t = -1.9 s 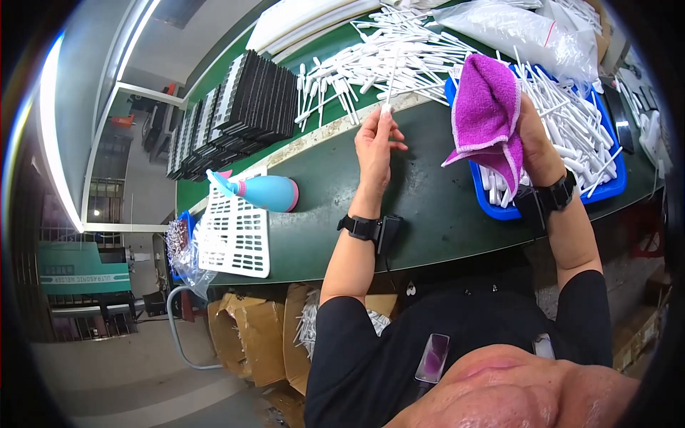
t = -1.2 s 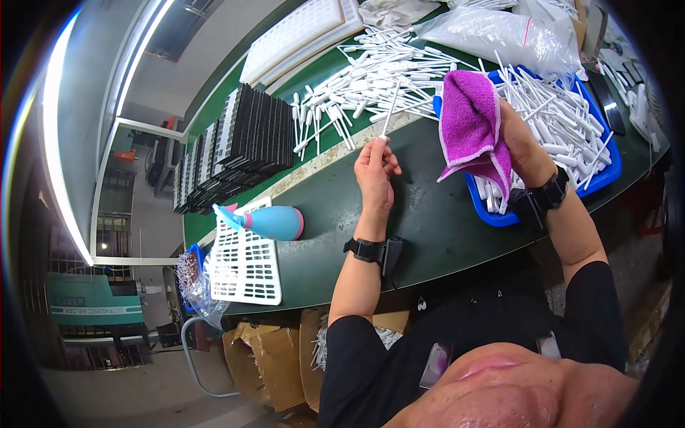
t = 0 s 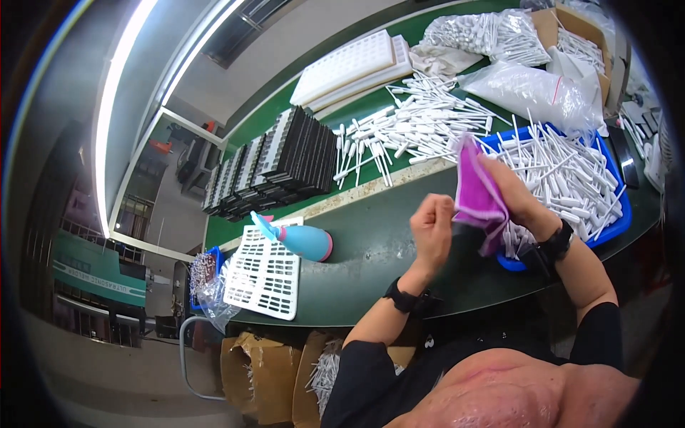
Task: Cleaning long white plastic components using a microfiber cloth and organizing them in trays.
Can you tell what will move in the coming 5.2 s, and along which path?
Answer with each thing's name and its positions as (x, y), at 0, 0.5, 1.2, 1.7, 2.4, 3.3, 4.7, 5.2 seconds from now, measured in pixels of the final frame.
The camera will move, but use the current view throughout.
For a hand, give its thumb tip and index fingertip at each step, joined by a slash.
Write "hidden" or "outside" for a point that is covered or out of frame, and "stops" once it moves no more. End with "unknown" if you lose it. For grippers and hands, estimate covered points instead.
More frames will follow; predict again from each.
purple microfiber cloth: (478, 195) (465, 225) (442, 214) (494, 188) (484, 229) (502, 179) (505, 177) (504, 173)
long white plastic component: (455, 212) (415, 186) (417, 180) (452, 109) (471, 119) hidden hidden hidden
left hand: (446, 199)/(454, 204) (421, 183)/(434, 183) (390, 158)/(407, 172) (444, 86)/(455, 101) (454, 90)/(458, 99) (355, 163)/(354, 163) (421, 183)/(428, 173) (426, 185)/(432, 177)
right hand: (476, 158)/(462, 173) (451, 201)/(447, 218) (443, 213)/(448, 212) (496, 127)/(482, 150) (476, 182)/(467, 219) (508, 133)/(490, 133) (509, 126)/(491, 128) (514, 121)/(494, 127)

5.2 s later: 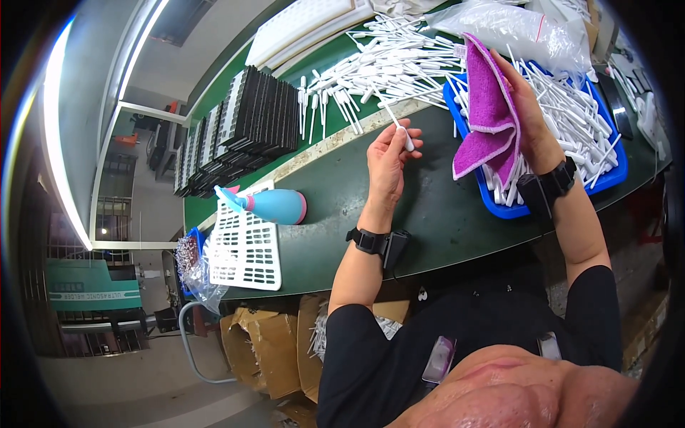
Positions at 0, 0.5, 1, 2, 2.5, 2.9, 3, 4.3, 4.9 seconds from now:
purple microfiber cloth: (488, 113) (458, 127) (448, 131) (443, 173) (453, 166) (452, 180) (452, 176) (485, 124) (471, 112)
long white plastic component: (398, 125) hidden hidden (396, 138) (417, 126) (391, 136) (386, 132) hidden hidden
left hand: (400, 130)/(407, 121) (464, 148)/(465, 154) (446, 147)/(445, 145) (403, 141)/(400, 133) (418, 136)/(417, 141) (379, 130)/(390, 134) (368, 127)/(382, 128) (349, 100)/(344, 103) (343, 97)/(333, 105)
right hand: (496, 58)/(472, 64) (466, 92)/(449, 106) (455, 90)/(435, 107) (431, 142)/(421, 153) (438, 134)/(430, 148) (435, 145)/(428, 153) (430, 144)/(422, 159) (478, 86)/(460, 93) (477, 80)/(456, 90)

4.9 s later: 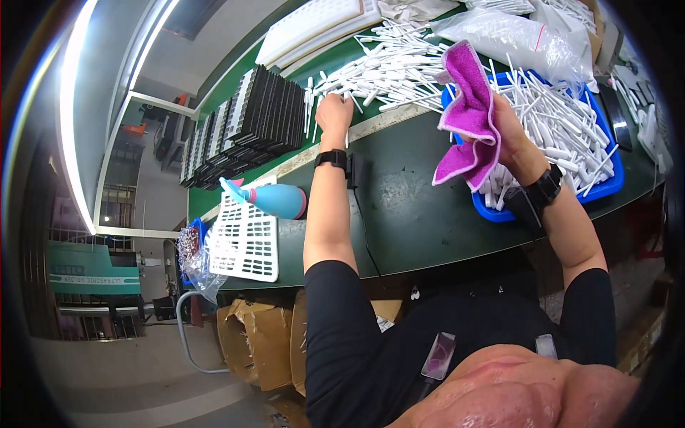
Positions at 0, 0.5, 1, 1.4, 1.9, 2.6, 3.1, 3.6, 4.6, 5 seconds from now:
purple microfiber cloth: (469, 118) (439, 143) (452, 165) (451, 153) (455, 153) (443, 143) (450, 131) (462, 131) (478, 168) (498, 117)
long white plastic component: hidden (423, 107) (381, 159) (414, 136) (420, 148) hidden hidden hidden hidden hidden
left hand: (350, 98)/(341, 105) (435, 127)/(426, 107) (408, 146)/(417, 135) (426, 133)/(423, 123) (435, 136)/(432, 128) (432, 140)/(430, 135) (451, 149)/(451, 146) (459, 155)/(459, 138) (457, 131)/(452, 135) (456, 113)/(459, 115)
right hand: (475, 87)/(455, 96) (442, 102)/(425, 108) (431, 134)/(424, 147) (436, 115)/(424, 125) (442, 117)/(431, 125) (436, 119)/(416, 122) (449, 97)/(430, 104) (450, 98)/(438, 105) (462, 131)/(454, 172) (524, 66)/(497, 58)

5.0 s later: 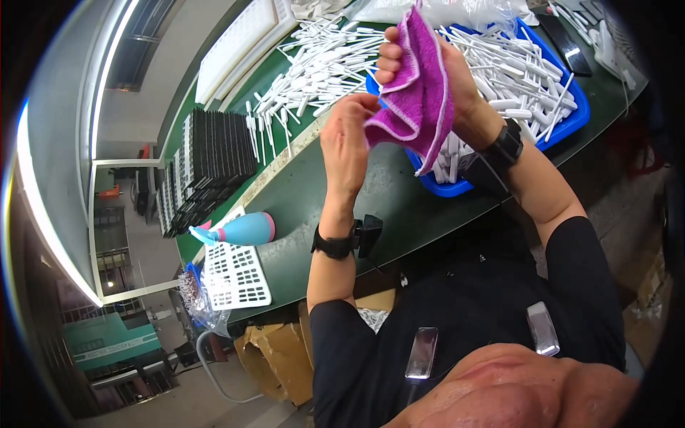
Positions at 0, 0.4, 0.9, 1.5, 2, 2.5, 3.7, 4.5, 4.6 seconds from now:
purple microfiber cloth: (415, 94) (376, 101) (410, 87) (408, 91) (406, 91) (406, 92) (403, 84) (388, 88) (376, 94)
long white plastic component: hidden hidden hidden hidden hidden (317, 135) (318, 114) hidden hidden
left hand: (370, 104)/(378, 105) (331, 91)/(334, 89) (269, 132)/(267, 136) (263, 129)/(260, 130) (315, 135)/(311, 131) (302, 155)/(297, 148) (313, 140)/(324, 135) (402, 140)/(409, 158) (397, 138)/(404, 155)
right hand: (427, 27)/(388, 33) (399, 51)/(364, 61) (403, 58)/(401, 70) (413, 52)/(389, 60) (402, 46)/(377, 56) (409, 50)/(386, 60) (407, 44)/(381, 52) (379, 72)/(364, 78) (376, 76)/(361, 81)

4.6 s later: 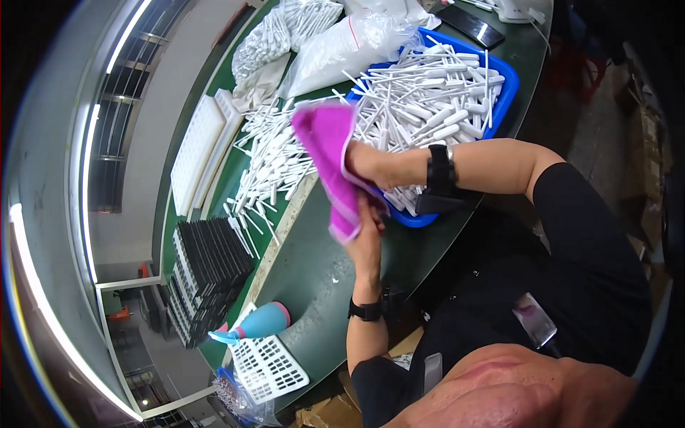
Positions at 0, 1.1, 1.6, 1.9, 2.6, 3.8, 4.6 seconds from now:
purple microfiber cloth: (330, 160) (355, 212) (347, 179) (368, 235) (387, 240) (362, 196) (357, 164)
long white plastic component: hidden (308, 217) (349, 212) (257, 212) (389, 110) hidden hidden
left hand: (362, 191)/(374, 204) (291, 217)/(304, 213) (347, 233)/(341, 226) (221, 221)/(233, 216) (349, 97)/(361, 99) (290, 169)/(289, 170) (262, 229)/(267, 223)
right hand: (323, 145)/(313, 153) (334, 210)/(324, 209) (322, 176)/(313, 181) (345, 245)/(341, 254) (379, 248)/(368, 253) (330, 189)/(317, 197) (326, 138)/(317, 156)

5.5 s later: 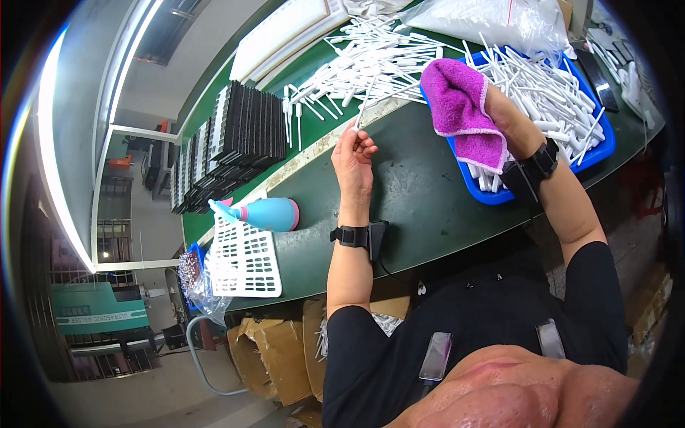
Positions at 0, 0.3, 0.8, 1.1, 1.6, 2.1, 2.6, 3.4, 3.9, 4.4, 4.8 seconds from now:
purple microfiber cloth: (460, 109) (450, 85) (483, 94) (457, 99) (445, 147) (446, 135) (450, 133) (462, 129) (446, 128) (459, 111) (458, 103)
long white plastic component: (362, 109) (365, 88) (469, 147) (442, 135) (392, 117) (377, 119) (397, 103) hidden hidden hidden hidden
long white plastic component: hidden hidden hidden hidden hidden hidden hidden hidden (345, 108) (363, 96) (362, 94)
long white plastic component: hidden hidden hidden hidden hidden hidden hidden hidden hidden (390, 95) (400, 134)
left hand: (349, 132)/(355, 123) (359, 121)/(372, 112) (467, 146)/(466, 158) (456, 148)/(462, 161) (400, 115)/(407, 114) (347, 114)/(362, 110) (365, 101)/(375, 93) (366, 82)/(359, 81) (339, 118)/(340, 121) (361, 116)/(368, 109) (363, 114)/(371, 108)
right hand: (450, 68)/(430, 75) (468, 54)/(440, 54) (475, 62)/(470, 71) (451, 66)/(440, 80) (426, 143)/(412, 130) (424, 118)/(409, 117) (431, 137)/(413, 124) (446, 122)/(424, 115) (434, 100)/(413, 106) (453, 81)/(430, 85) (452, 68)/(431, 74)

